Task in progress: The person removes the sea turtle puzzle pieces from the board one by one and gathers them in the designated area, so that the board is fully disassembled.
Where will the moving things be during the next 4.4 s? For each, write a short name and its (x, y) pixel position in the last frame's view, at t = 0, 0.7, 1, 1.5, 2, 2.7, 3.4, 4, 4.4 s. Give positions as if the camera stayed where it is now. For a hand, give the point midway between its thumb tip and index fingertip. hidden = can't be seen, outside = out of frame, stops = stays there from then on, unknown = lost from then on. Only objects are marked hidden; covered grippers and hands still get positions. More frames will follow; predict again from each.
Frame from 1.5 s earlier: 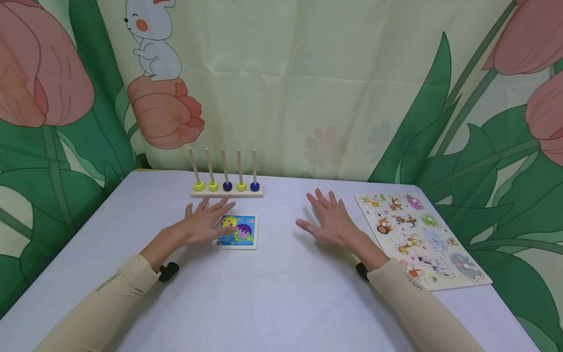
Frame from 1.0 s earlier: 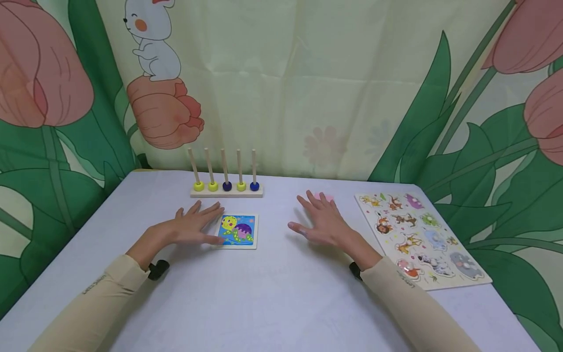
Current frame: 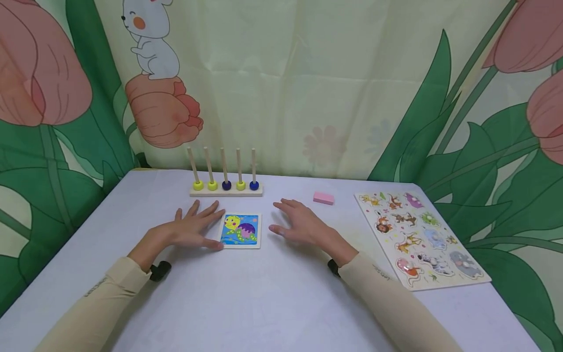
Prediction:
right hand: (274, 216) (243, 219) (237, 218) (232, 220) stops

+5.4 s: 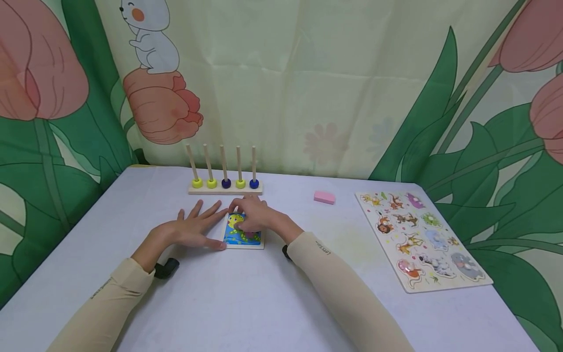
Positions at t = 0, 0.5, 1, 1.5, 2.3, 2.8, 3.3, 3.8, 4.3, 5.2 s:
puzzle piece with yellow turtle head: (235, 219) (234, 219) (235, 218) (235, 218) (236, 217) (240, 216) (256, 221) (277, 221) stops
right hand: (234, 220) (234, 220) (234, 219) (234, 220) (235, 218) (241, 216) (258, 222) (279, 222) stops

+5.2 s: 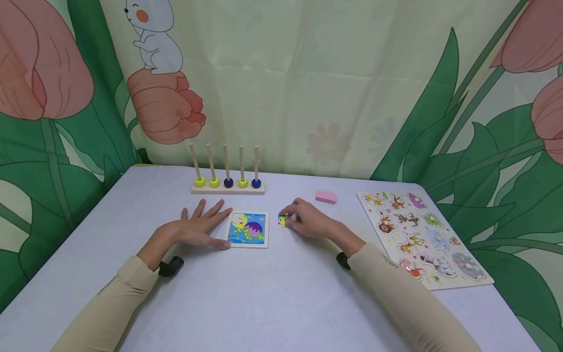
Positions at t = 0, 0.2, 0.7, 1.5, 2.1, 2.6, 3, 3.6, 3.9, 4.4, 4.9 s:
right hand: (285, 222) (285, 222) (285, 222) (275, 220) (253, 220) (246, 222) stops

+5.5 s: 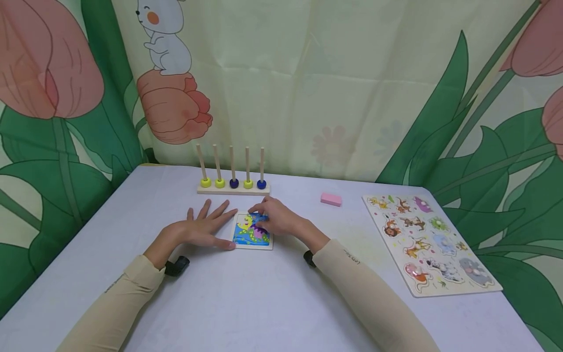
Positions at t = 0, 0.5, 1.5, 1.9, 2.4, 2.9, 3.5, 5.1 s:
blue and yellow puzzle piece: (254, 218) (256, 217) (274, 218) (287, 219) (302, 222) stops
right hand: (253, 221) (255, 219) (275, 221) (290, 222) (304, 225) (307, 225) (307, 226) (295, 223)

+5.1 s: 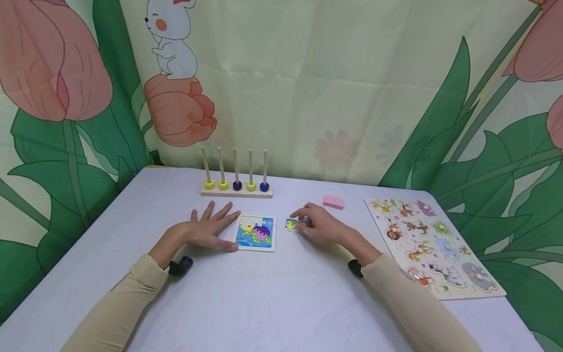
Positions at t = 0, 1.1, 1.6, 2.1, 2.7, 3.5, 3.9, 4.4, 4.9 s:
right hand: (297, 225) (267, 226) (266, 229) (267, 229) (267, 229) (267, 229) (267, 224) stops

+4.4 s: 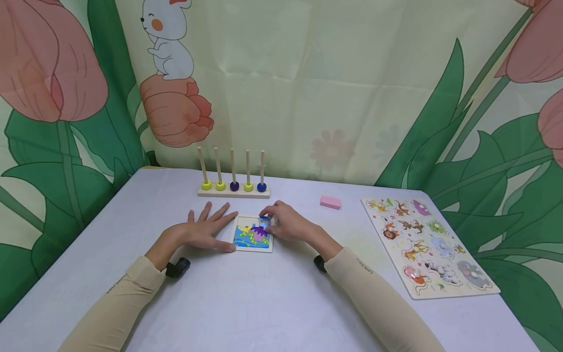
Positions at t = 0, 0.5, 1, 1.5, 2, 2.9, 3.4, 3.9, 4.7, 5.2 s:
blue corner puzzle piece: (266, 221) (266, 221) (269, 220) (278, 221) (295, 223) (316, 224) (322, 226) stops
right hand: (265, 225) (266, 223) (270, 222) (279, 223) (296, 225) (319, 224) (324, 226) (323, 227) (323, 227) (318, 225)

